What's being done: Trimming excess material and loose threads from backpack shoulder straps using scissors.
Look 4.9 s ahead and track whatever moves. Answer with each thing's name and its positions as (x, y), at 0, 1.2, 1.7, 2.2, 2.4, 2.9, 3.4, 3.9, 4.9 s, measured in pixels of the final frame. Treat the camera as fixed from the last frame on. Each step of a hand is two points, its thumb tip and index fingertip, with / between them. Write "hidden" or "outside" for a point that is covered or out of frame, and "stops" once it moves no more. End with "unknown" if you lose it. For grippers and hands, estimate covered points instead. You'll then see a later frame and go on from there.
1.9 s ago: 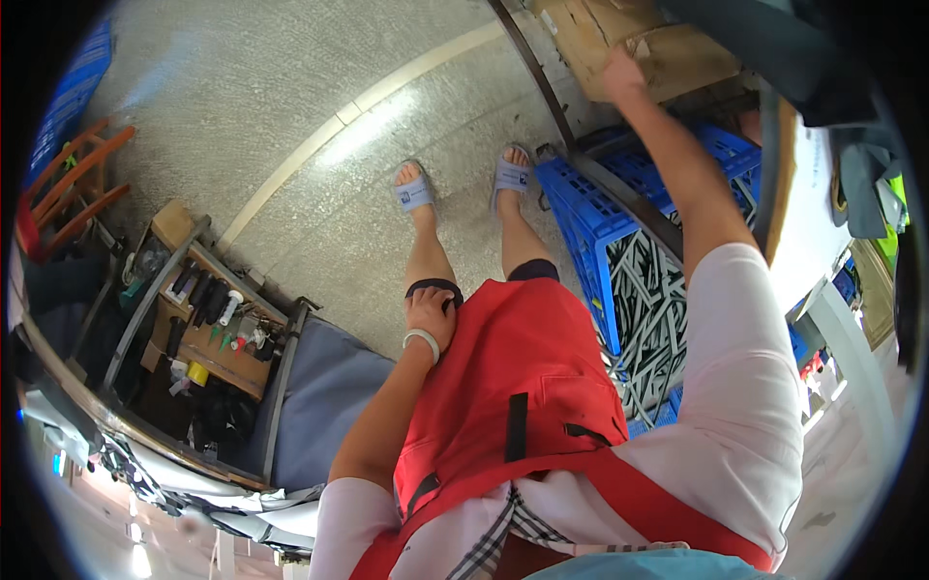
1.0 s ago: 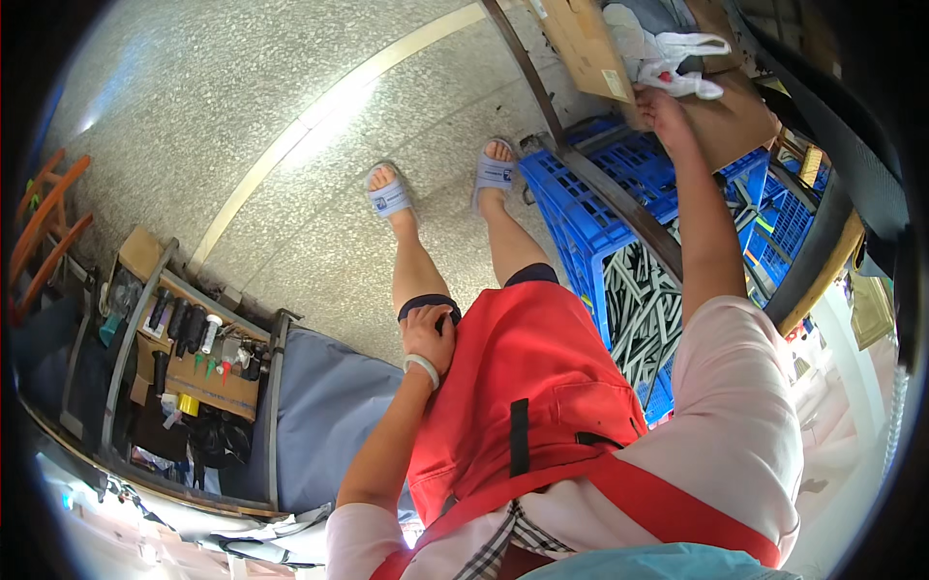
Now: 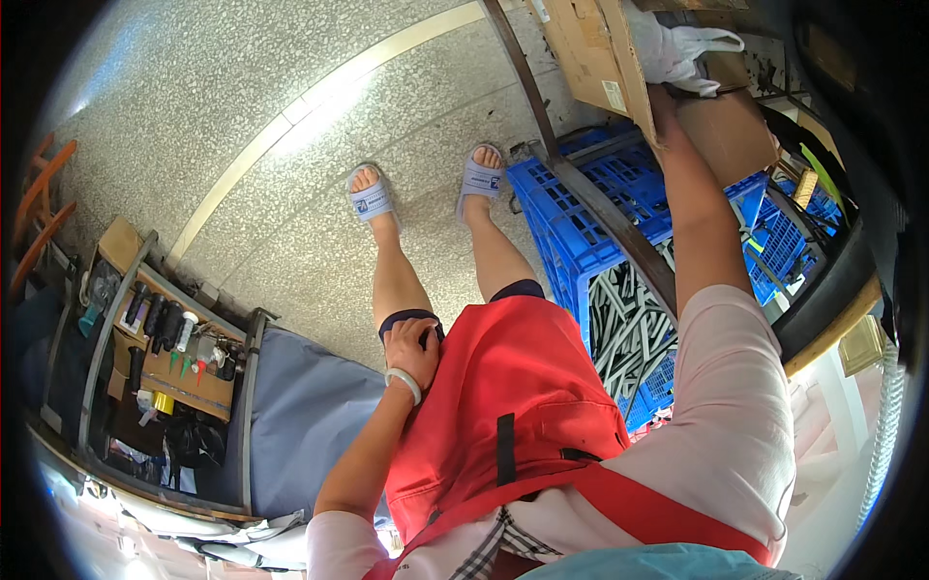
black-handled scissors: hidden hidden (679, 101) (659, 215) (547, 314) (580, 493) (583, 508) (570, 492) (576, 455)
left hand: (431, 332)/(432, 326) (429, 316)/(431, 308) (411, 314)/(413, 309) (369, 327)/(372, 320) (350, 327)/(353, 313) (519, 511)/(531, 487) (561, 515)/(563, 507) (540, 497)/(545, 486) (565, 411)/(563, 405)
right hand: (631, 80)/(635, 76) (652, 94)/(659, 94) (655, 122)/(661, 120) (651, 231)/(652, 234) (592, 372)/(600, 368) (563, 503)/(577, 506) (565, 517)/(573, 508) (565, 497)/(561, 490) (580, 459)/(568, 451)

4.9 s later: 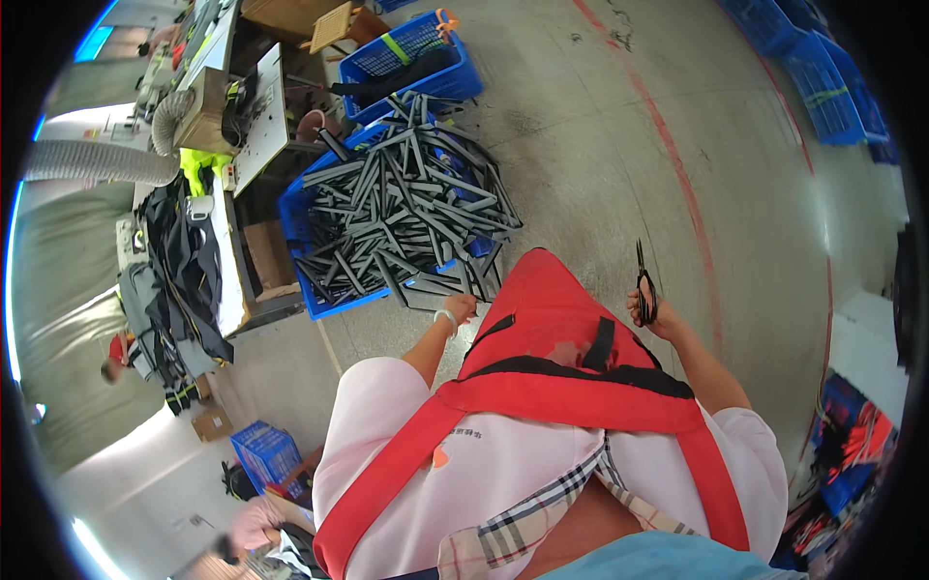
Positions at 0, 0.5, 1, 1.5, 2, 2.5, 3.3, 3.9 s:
black-handled scissors: (643, 278) (617, 145) (681, 117) outside outside outside outside (407, 5)
left hand: (474, 305)/(479, 302) (493, 205)/(500, 203) (496, 107)/(498, 111) (496, 74)/(494, 85) (433, 6)/(433, 8) outside outside outside
right hand: (642, 276)/(628, 294) (627, 167)/(637, 146) (673, 118)/(683, 126) outside outside outside outside (404, 1)/(401, 8)

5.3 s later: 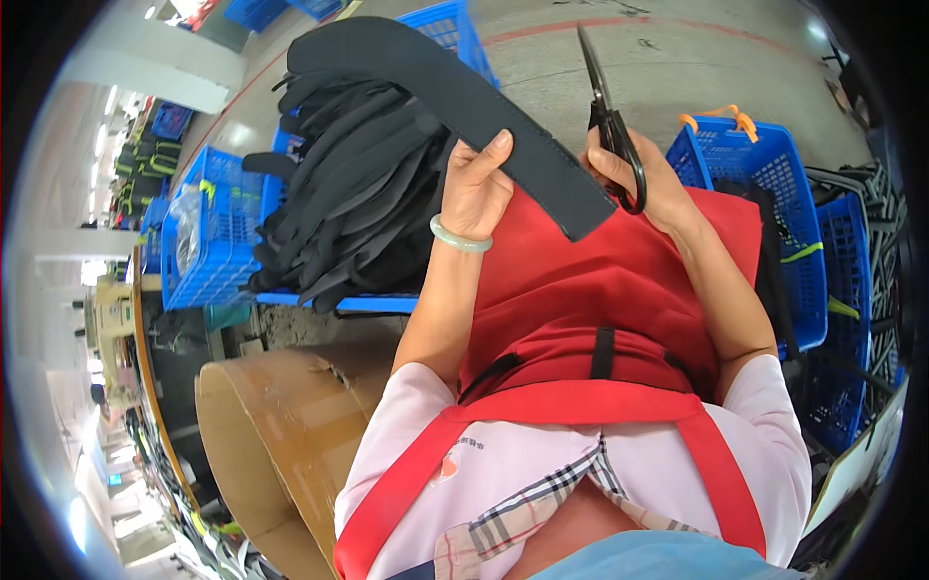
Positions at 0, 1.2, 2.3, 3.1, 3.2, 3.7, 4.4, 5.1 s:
black-handled scissors: (605, 116) (605, 145) (605, 145) (602, 142) stops
curved black padded shoulder strap: (453, 96) (510, 60) (521, 67) (531, 71) (533, 71) (529, 75) (538, 83) (535, 83)
left hand: (500, 136)/(500, 116) (562, 108)/(553, 96) (562, 110)/(558, 99) (570, 116)/(567, 108) (570, 116)/(567, 107) (559, 110)/(556, 99) stops
right hand: (588, 155)/(593, 158) (606, 191)/(620, 162) (599, 179)/(620, 168) (609, 174)/(620, 153) (610, 175)/(621, 154) (604, 180)/(614, 144) (612, 178)/(621, 149) (605, 172)/(617, 155)

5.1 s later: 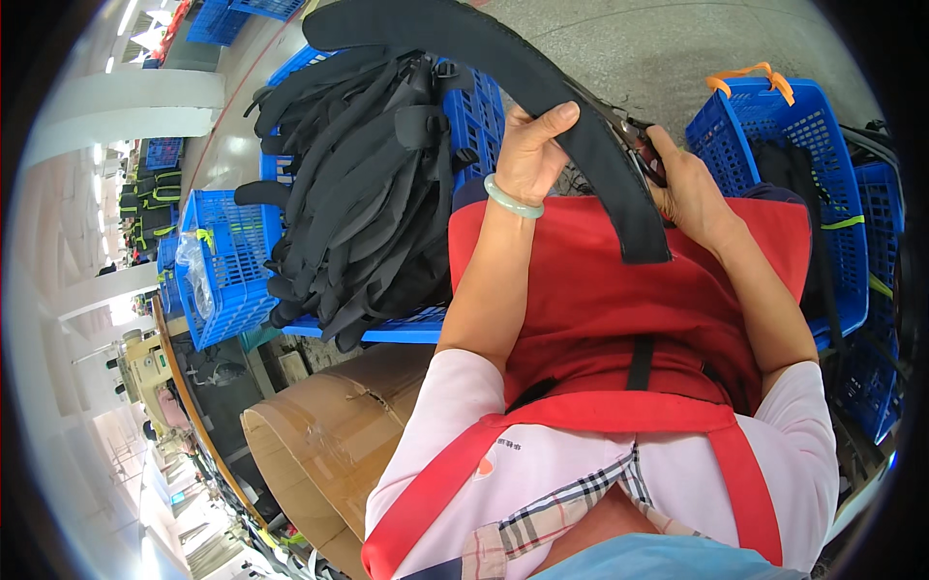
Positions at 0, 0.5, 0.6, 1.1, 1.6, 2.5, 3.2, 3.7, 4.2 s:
curved black padded shoulder strap: (530, 80) (543, 86) (540, 83) (546, 87) (548, 88) (565, 112) (527, 98) (536, 94) (540, 96)
left hand: (569, 110)/(564, 97) (581, 117)/(576, 102) (577, 115)/(571, 101) (574, 111)/(569, 96) (579, 112)/(572, 96) (563, 113)/(575, 104) (536, 92)/(528, 83) (567, 109)/(556, 96) (555, 98)/(543, 85)
right hand: (634, 175)/(646, 150) (637, 187)/(648, 145) (641, 190)/(651, 143) (635, 175)/(649, 151) (635, 169)/(652, 159) (638, 173)/(660, 147) (625, 197)/(643, 160) (617, 195)/(641, 156) (628, 187)/(642, 160)

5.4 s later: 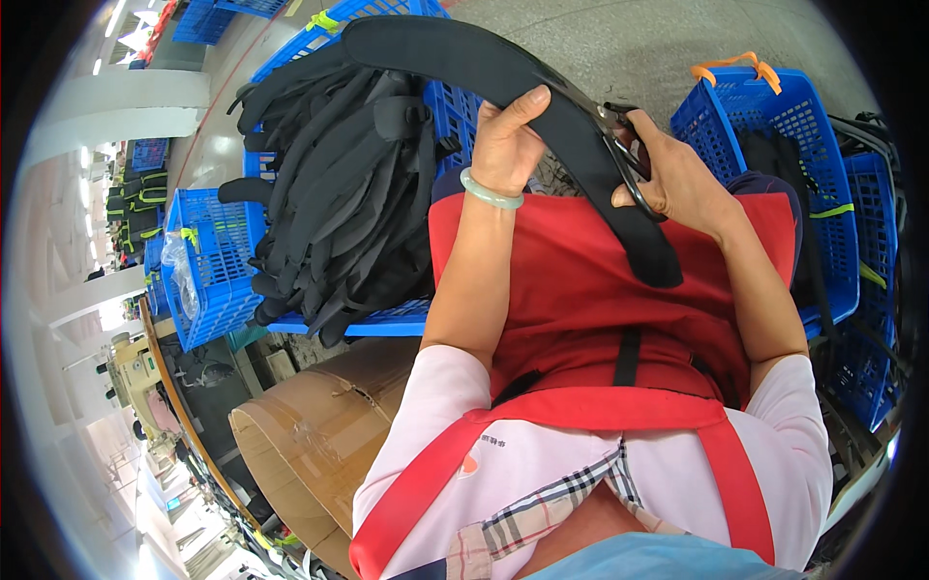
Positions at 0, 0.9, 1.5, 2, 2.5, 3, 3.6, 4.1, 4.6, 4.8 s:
black-handled scissors: (607, 125) (613, 136) (612, 132) (607, 120) (585, 73) (595, 105) stops
curved black padded shoulder strap: (534, 90) (530, 98) (540, 93) (522, 81) (466, 70) (503, 80) (501, 83) (516, 89) stops
left hand: (542, 93)/(532, 79) (538, 95)/(528, 79) (552, 99)/(539, 79) (547, 93)/(536, 77) (498, 71)/(474, 56) (537, 96)/(515, 72) (512, 84)/(496, 67) (528, 91)/(512, 74) (525, 91)/(510, 74) (536, 94)/(522, 77)
right hand: (606, 196)/(628, 134) (611, 191)/(633, 150) (605, 173)/(626, 154) (603, 164)/(625, 137) (602, 124)/(620, 79) (597, 159)/(618, 118) (598, 161)/(625, 118) (604, 172)/(630, 126) stops

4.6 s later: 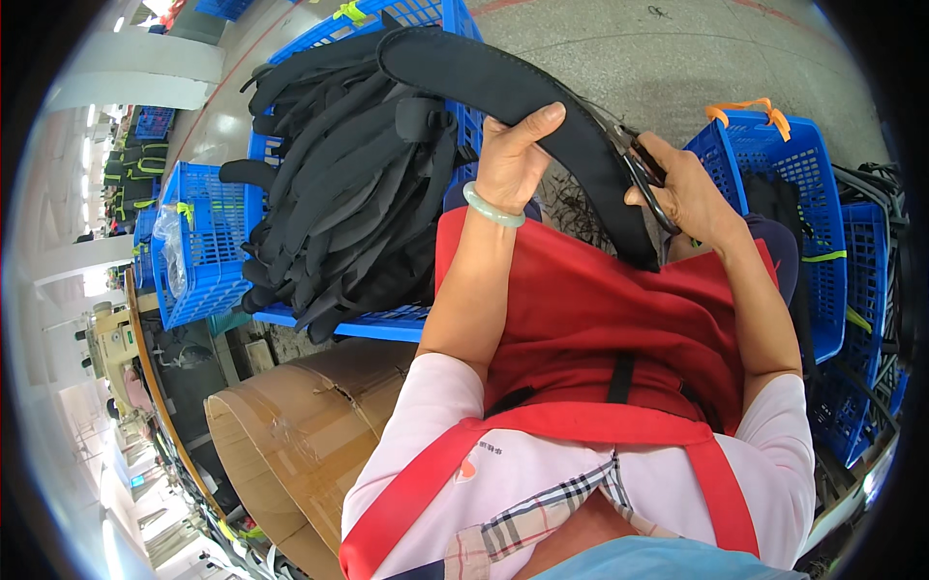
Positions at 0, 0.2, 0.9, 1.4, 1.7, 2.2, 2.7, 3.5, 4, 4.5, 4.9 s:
black-handled scissors: (624, 145) (621, 141) (633, 138) (675, 118) (676, 185) (668, 192) (666, 193) (666, 157) (686, 155) (684, 156) (682, 163)
curved black padded shoulder strap: (549, 110) (554, 112) (571, 123) (627, 149) (598, 159) (587, 165) (599, 165) (612, 183) (612, 178) (615, 175) (592, 167)
left hand: (556, 112)/(544, 94) (566, 118)/(555, 99) (593, 135)/(584, 113) (650, 191)/(652, 163) (611, 164)/(617, 145) (592, 158)/(599, 142) (621, 179)/(626, 161) (617, 207)/(645, 192) (617, 200)/(640, 187) (623, 204)/(643, 186) (602, 180)/(623, 165)
right hand: (618, 204)/(644, 165) (616, 199)/(646, 164) (624, 184)/(646, 162) (660, 156)/(677, 151) (667, 231)/(687, 200) (653, 248)/(679, 212) (685, 203)/(640, 223) (678, 195)/(688, 161) (696, 194)/(713, 163) (684, 202)/(713, 166) (684, 198)/(688, 180)

